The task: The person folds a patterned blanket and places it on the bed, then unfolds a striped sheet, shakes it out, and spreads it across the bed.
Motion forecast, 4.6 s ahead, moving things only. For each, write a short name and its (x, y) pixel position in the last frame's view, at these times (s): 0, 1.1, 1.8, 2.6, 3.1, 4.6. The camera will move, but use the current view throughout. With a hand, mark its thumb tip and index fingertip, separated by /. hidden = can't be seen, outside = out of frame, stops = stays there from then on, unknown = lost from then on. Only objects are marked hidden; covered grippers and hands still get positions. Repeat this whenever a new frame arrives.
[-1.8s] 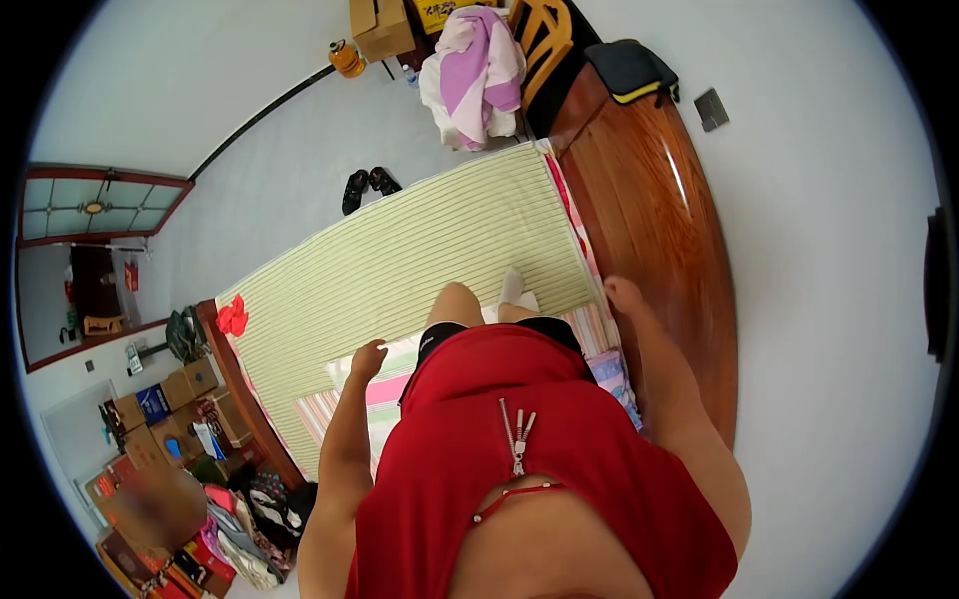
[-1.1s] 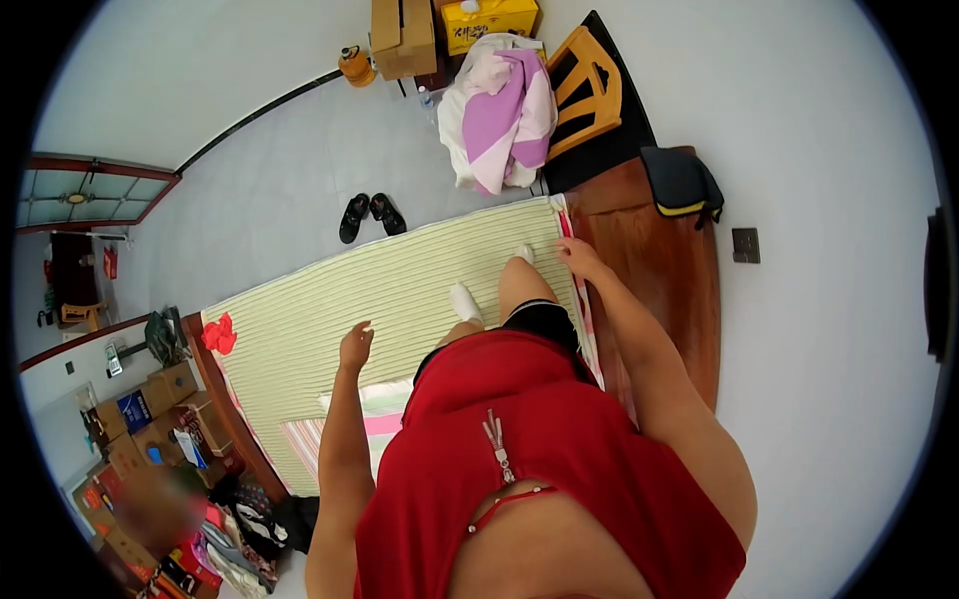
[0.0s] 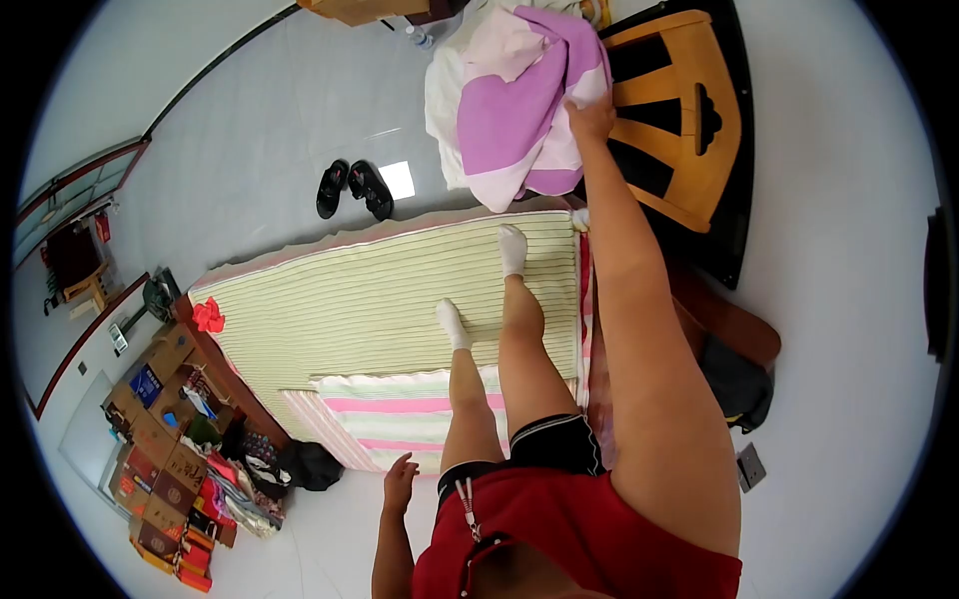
purple and white striped sheet: (527, 108) (468, 231) (352, 382) (289, 484) (287, 493) (282, 493)
left hand: (413, 467)/(411, 455) (419, 434)/(399, 409) (332, 492)/(327, 465) (267, 568)/(263, 552) (276, 567)/(271, 554) (251, 558)/(242, 555)
right hand: (565, 102)/(608, 91) (424, 396)/(433, 366) (264, 566)/(261, 539) (268, 520)/(268, 508) (260, 543)/(249, 521) (242, 477)/(256, 484)

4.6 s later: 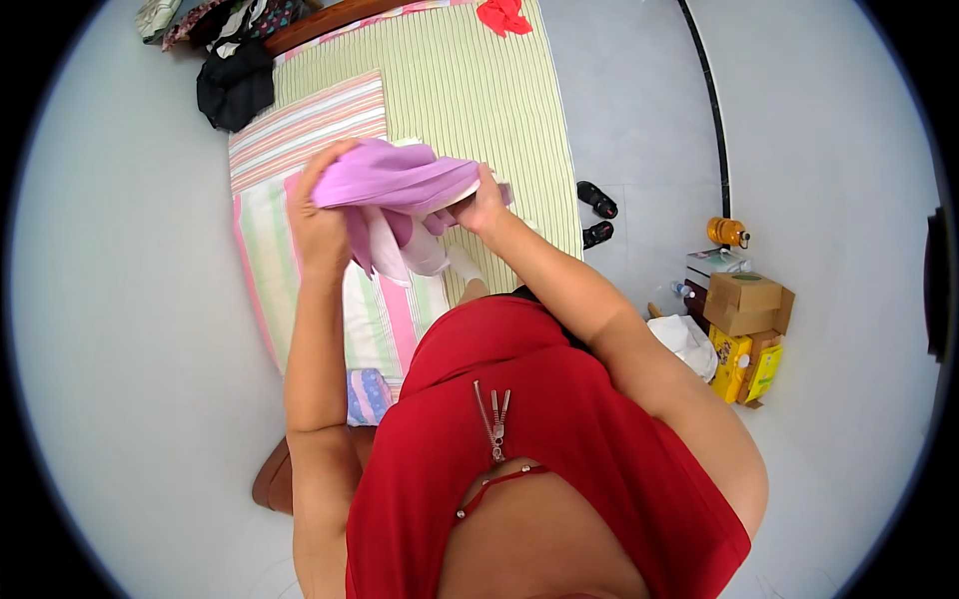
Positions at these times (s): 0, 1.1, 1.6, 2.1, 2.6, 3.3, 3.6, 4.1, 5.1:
purple and white striped sheet: (402, 195) (363, 214) (424, 148) (440, 227) (434, 235) (428, 230) (432, 233) (437, 240) (441, 250)
left hand: (341, 176)/(347, 144) (144, 313)/(136, 289) (349, 225)/(351, 198) (425, 226)/(430, 210) (445, 244)/(453, 231) (424, 248)/(432, 240) (452, 252)/(463, 254) (450, 281)/(455, 276) (416, 308)/(423, 302)
right hand: (485, 162)/(445, 166) (568, 49)/(558, 47) (454, 233)/(442, 220) (468, 285)/(459, 256) (448, 262)/(443, 262) (462, 225)/(457, 226) (469, 274)/(460, 267) (482, 236)/(476, 239) (531, 240)/(530, 227)

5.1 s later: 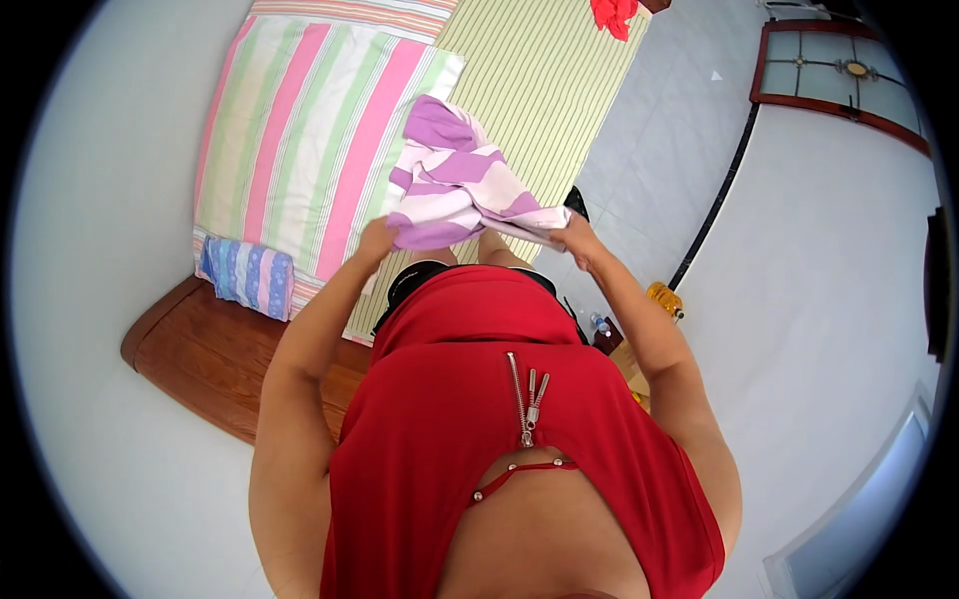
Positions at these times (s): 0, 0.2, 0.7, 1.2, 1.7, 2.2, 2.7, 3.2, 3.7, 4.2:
purple and white striped sheet: (457, 183) (462, 162) outside outside (409, 150) (479, 130) (425, 50) (447, 11) (319, 30) (376, 76)
left hand: (397, 225)/(404, 221) (327, 141)/(338, 140) unknown
right hand: (551, 226)/(551, 212) (613, 141)/(618, 135) unknown

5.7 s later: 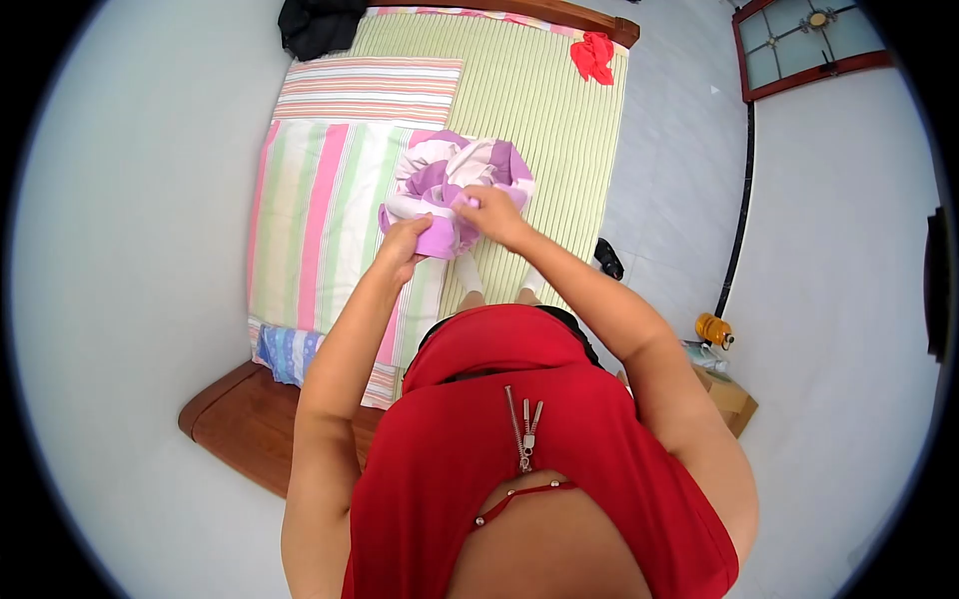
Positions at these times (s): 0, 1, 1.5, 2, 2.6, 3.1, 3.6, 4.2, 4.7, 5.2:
purple and white striped sheet: (454, 187) (442, 180) (436, 186) (562, 153) (636, 161) (652, 169) (666, 176) (621, 201) (629, 235) (631, 226)
left hand: (427, 214)/(435, 217) (467, 222)/(471, 215) (472, 229)/(481, 226) (490, 231)/(487, 218) (572, 281)/(585, 262) unknown
right hand: (458, 207)/(460, 206) (477, 238)/(478, 227) (518, 223)/(509, 214) (837, 61)/(820, 20) unknown

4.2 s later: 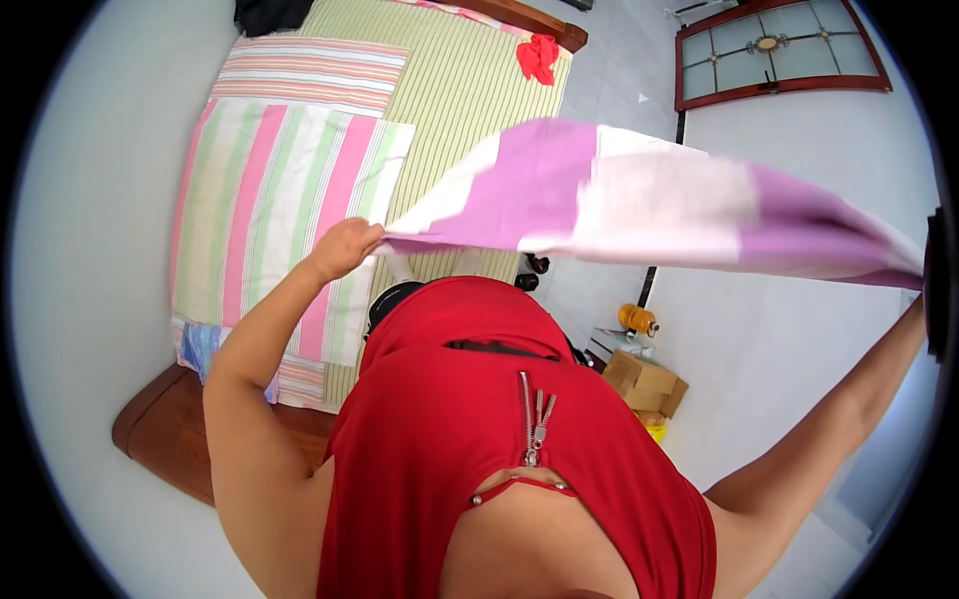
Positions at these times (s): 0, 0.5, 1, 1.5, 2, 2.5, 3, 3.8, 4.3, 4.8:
purple and white striped sheet: (644, 202) (637, 231) (637, 223) (613, 162) (585, 90) (432, 192) (427, 205) (439, 202) (443, 104) (248, 325)
left hand: (380, 245)/(377, 239) (376, 264)/(384, 228) (344, 163)/(360, 155) outside unknown

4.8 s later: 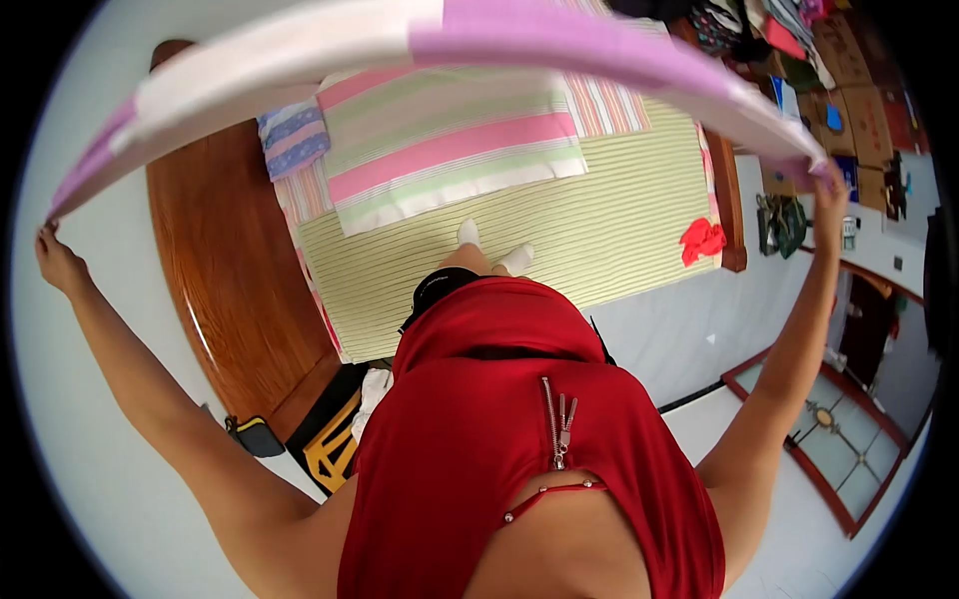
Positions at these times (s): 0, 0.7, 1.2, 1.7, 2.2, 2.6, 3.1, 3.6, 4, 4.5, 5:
purple and white striped sheet: (442, 37) (393, 172) (354, 187) (436, 237) (431, 216) (425, 216) (446, 239) (429, 222) (328, 165) (388, 201) (450, 239)
left hand: (46, 229)/(49, 219) (296, 296)/(298, 295) (235, 338)/(234, 333) (298, 394)/(295, 391) (327, 338)/(327, 334) (297, 349)/(298, 346) (304, 401)/(305, 400) (246, 285)/(248, 283) (91, 298)/(91, 288) (182, 372)/(185, 365) (287, 387)/(289, 384)
right hand: (814, 171)/(814, 157) (563, 188)/(565, 182) (620, 91)/(619, 84) (680, 225)/(679, 217) (613, 216)/(615, 208) (649, 228)/(652, 221) (676, 294)/(678, 286) (658, 146)/(654, 141) (804, 30)/(799, 19) (767, 178)/(765, 170) (688, 276)/(691, 276)

